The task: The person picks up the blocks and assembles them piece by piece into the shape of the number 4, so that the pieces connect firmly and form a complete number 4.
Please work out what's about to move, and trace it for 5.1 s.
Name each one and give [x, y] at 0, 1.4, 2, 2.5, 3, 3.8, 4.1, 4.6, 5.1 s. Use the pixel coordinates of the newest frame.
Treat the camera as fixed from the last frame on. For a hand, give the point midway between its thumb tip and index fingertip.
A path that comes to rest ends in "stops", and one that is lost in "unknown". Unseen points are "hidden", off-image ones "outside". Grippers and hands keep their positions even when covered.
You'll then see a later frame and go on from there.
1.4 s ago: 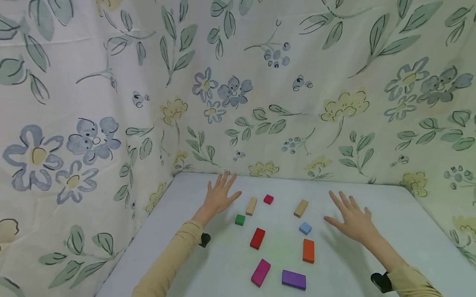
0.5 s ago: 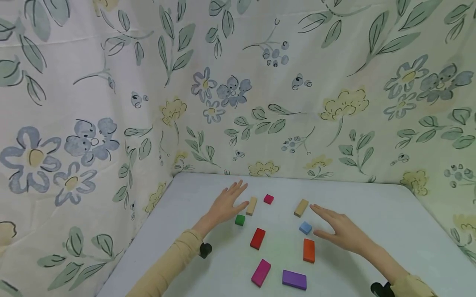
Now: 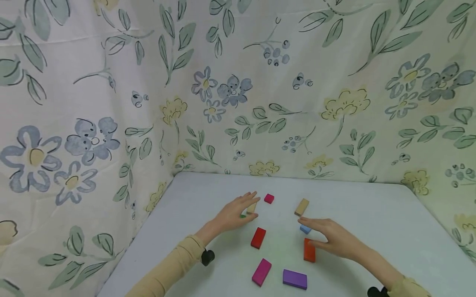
magenta rectangular block: [262, 272] [262, 272] [262, 272] [262, 272] [262, 272] [265, 267] [267, 261] [274, 247] [278, 238]
purple rectangular block: [295, 280] [295, 280] [295, 280] [295, 279] [295, 278] [295, 275] [293, 271] stops
left hand: [258, 208] [273, 248] [267, 271] [264, 274] [264, 275] [266, 270] [269, 264] [275, 250] [280, 241]
right hand: [303, 234] [292, 264] [293, 277] [291, 281] [293, 279] [294, 276] [293, 273] stops

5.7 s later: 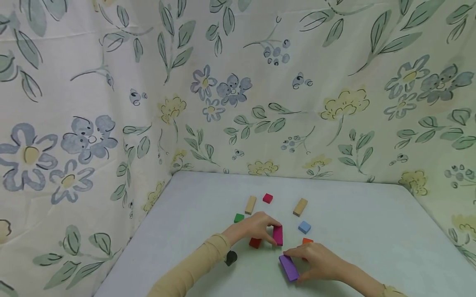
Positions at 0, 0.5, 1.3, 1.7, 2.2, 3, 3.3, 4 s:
purple rectangular block: [289, 267] [288, 266] [286, 264] [284, 261] [282, 258] [280, 258] [278, 257] [276, 256]
left hand: [280, 238] [280, 237] [280, 238] [279, 238] [279, 237] [278, 242] [277, 246] [277, 249]
right hand: [289, 271] [289, 270] [287, 268] [286, 266] [284, 263] [282, 263] stops

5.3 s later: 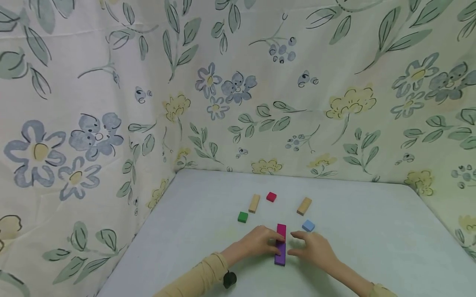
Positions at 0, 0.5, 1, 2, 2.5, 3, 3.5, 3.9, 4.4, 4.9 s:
light blue square block: [309, 225] [309, 225] [309, 225] [308, 226] [309, 226] [307, 226] [306, 223] [303, 220] [299, 216] [293, 213]
right hand: [290, 246] [299, 226] [312, 221] [312, 231] [313, 231] [312, 230] [310, 226] [307, 223] [303, 218] [297, 215]

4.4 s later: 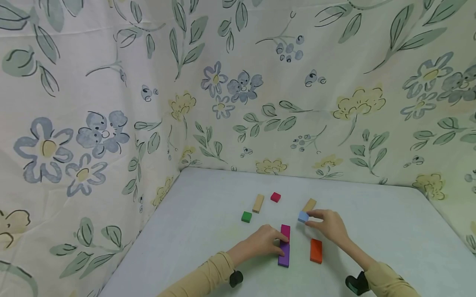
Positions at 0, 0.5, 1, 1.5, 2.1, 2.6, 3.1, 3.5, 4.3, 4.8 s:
light blue square block: [303, 217] [298, 214] [294, 213] [289, 215] [287, 218] stops
right hand: [307, 220] [301, 216] [296, 215] [292, 217] [290, 220] stops

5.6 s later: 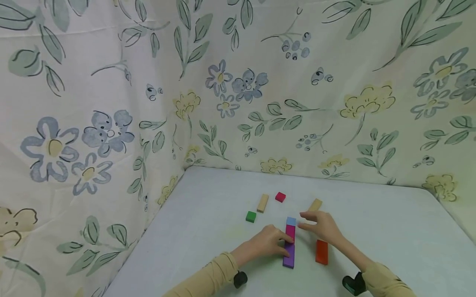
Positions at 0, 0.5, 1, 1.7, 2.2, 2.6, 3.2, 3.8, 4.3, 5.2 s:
orange rectangular block: [322, 252] [322, 252] [322, 252] [322, 252] [322, 252] [321, 252] [317, 250] [314, 237] [312, 229] [310, 223]
right hand: [300, 221] [310, 228] [319, 237] [324, 240] [321, 247] [320, 249] [320, 250] [319, 239] [318, 233] [316, 228]

